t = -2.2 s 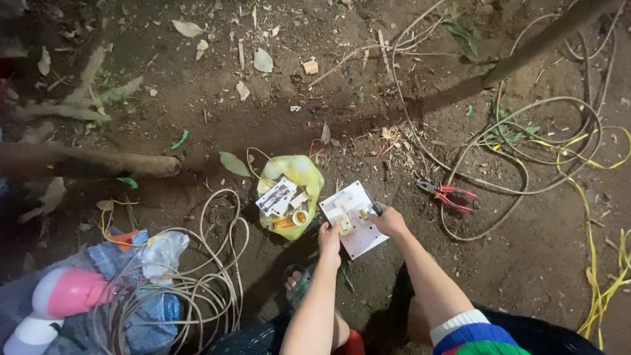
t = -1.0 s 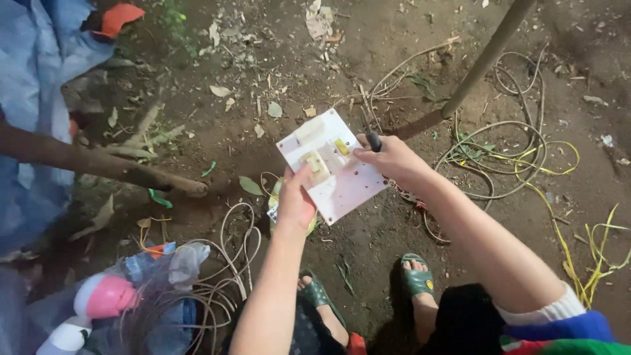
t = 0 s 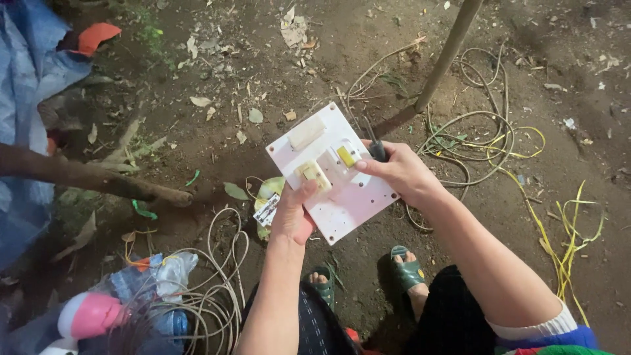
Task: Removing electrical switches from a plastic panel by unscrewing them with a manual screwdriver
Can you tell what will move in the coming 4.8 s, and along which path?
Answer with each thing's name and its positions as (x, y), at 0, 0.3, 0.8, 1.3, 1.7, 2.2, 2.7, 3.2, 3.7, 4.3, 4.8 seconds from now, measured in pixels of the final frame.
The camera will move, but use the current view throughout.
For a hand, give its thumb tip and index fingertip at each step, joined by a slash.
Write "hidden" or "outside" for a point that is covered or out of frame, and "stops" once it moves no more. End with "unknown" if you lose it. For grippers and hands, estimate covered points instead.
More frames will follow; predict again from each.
white plastic switch panel: (332, 173) (342, 177) (327, 168) (335, 163) (351, 186) (366, 190) (367, 182) (365, 183) (356, 180) (351, 181) (360, 184)
black-handled screwdriver: (377, 147) (384, 152) (402, 149) (384, 177) (383, 170) (389, 158) (403, 145) (398, 152) (433, 124) (438, 93) (404, 135)
left hand: (319, 178)/(311, 155) (338, 183)/(325, 159) (337, 181)/(312, 158) (371, 204)/(340, 181) (371, 192)/(349, 175) (353, 172)/(347, 176) (352, 169)/(348, 171) (355, 178)/(346, 165) (345, 177)/(339, 165) (330, 183)/(331, 169) (341, 183)/(339, 171)
right hand: (358, 169)/(361, 149) (365, 172)/(367, 153) (372, 169)/(378, 142) (362, 187)/(370, 154) (368, 182)/(376, 157) (372, 175)/(384, 161) (385, 156)/(393, 151) (383, 169)/(393, 151) (420, 144)/(428, 98) (446, 129)/(454, 104) (399, 138)/(412, 119)

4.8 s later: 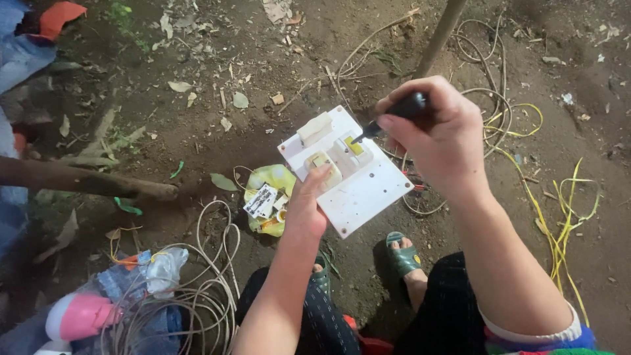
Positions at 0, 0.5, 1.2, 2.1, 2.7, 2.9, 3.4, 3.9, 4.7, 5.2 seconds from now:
black-handled screwdriver: (386, 119) (378, 127) (378, 128) (387, 123) (382, 121) (381, 126) (377, 127) (372, 127) (369, 132) (370, 132)
left hand: (324, 172)/(322, 159) (331, 172)/(332, 164) (332, 173)/(327, 161) (334, 177)/(334, 163) (330, 174)/(329, 162) (333, 175)/(326, 159) (331, 174)/(325, 161) stops
right hand: (381, 123)/(395, 101) (375, 128)/(383, 107) (375, 128)/(385, 108) (388, 106)/(395, 105) (387, 128)/(389, 87) (375, 133)/(390, 104) (380, 130)/(380, 92) (378, 135)/(375, 106) (367, 143)/(377, 115) (367, 144)/(368, 110)

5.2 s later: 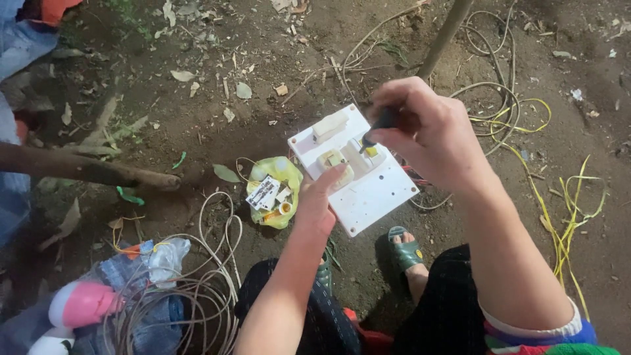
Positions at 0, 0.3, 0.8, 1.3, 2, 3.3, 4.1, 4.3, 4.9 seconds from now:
white plastic switch panel: (353, 170) (352, 170) (350, 170) (348, 169) (351, 171) (343, 169) (343, 169) (341, 168) (339, 167)
left hand: (338, 172)/(329, 158) (337, 171)/(328, 160) (336, 170)/(328, 160) (335, 171)/(328, 158) (338, 172)/(329, 160) (331, 172)/(322, 160) (332, 172)/(322, 159) (329, 172)/(321, 155) (326, 172)/(316, 157)
right hand: (376, 138)/(378, 102) (380, 133)/(388, 106) (375, 137)/(382, 108) (382, 136)/(376, 101) (370, 137)/(386, 110) (365, 133)/(385, 109) (369, 134)/(380, 113) (369, 138)/(368, 93) (376, 141)/(371, 113)

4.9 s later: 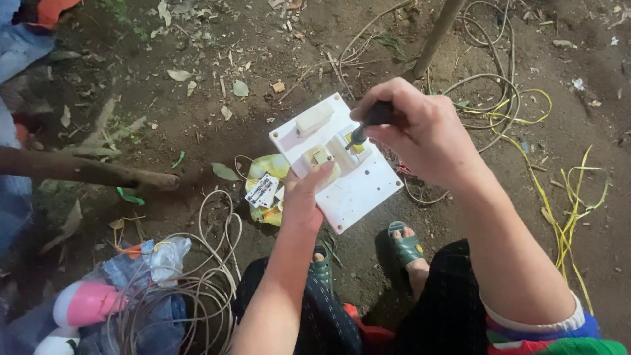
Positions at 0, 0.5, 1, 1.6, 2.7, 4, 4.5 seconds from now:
white plastic switch panel: (337, 164) (334, 163) (333, 165) (330, 164) (315, 159) (273, 150) (273, 155)
black-handled screwdriver: (368, 122) (366, 123) (360, 126) (360, 123) (357, 125) (340, 159) (352, 143)
left hand: (325, 169)/(314, 154) (324, 169)/(315, 153) (322, 170)/(313, 154) (321, 171)/(310, 156) (311, 167)/(300, 150) (297, 180)/(268, 160) (290, 172)/(262, 149)
right hand: (372, 138)/(364, 109) (363, 134)/(366, 111) (356, 138)/(365, 114) (347, 134)/(367, 108) (350, 131)/(363, 114) (347, 168)/(346, 159) (359, 152)/(358, 134)

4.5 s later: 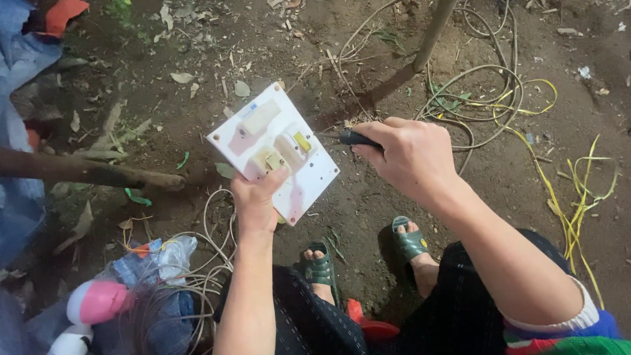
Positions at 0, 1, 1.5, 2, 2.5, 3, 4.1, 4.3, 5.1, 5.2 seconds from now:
black-handled screwdriver: (353, 139) (349, 141) (350, 143) (350, 145) (349, 144) (348, 147) (344, 147) (344, 151) (349, 159) (348, 161)
left hand: (293, 169)/(265, 147) (298, 169)/(268, 148) (297, 170)/(268, 148) (299, 178)/(269, 155) (299, 178)/(270, 156) (299, 178)/(271, 157) (295, 179)/(269, 158) (298, 180)/(272, 159) (301, 191)/(271, 162) (300, 189)/(270, 161)
right hand: (360, 148)/(359, 130) (357, 150)/(356, 134) (360, 150)/(355, 134) (365, 152)/(367, 139) (353, 154)/(361, 134) (357, 156)/(365, 139) (350, 151)/(358, 142) (353, 156)/(360, 146) (347, 170)/(359, 179) (345, 178)/(352, 172)

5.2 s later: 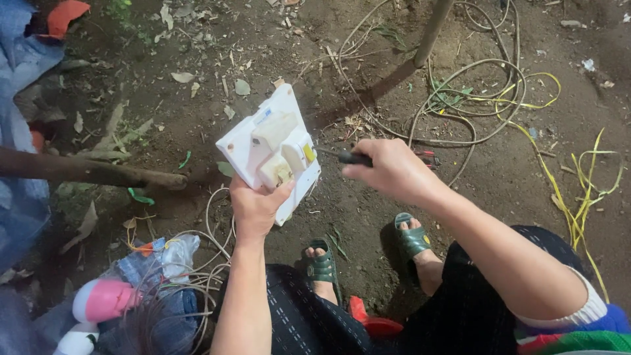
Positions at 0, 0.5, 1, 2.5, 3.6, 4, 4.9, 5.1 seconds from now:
right hand: (346, 174)/(354, 169) (351, 168)/(355, 171) (348, 165)/(349, 173) (345, 171)/(348, 170) (345, 172)/(348, 167) (349, 165)/(357, 169) (350, 169)/(349, 149) (359, 158)/(351, 151)

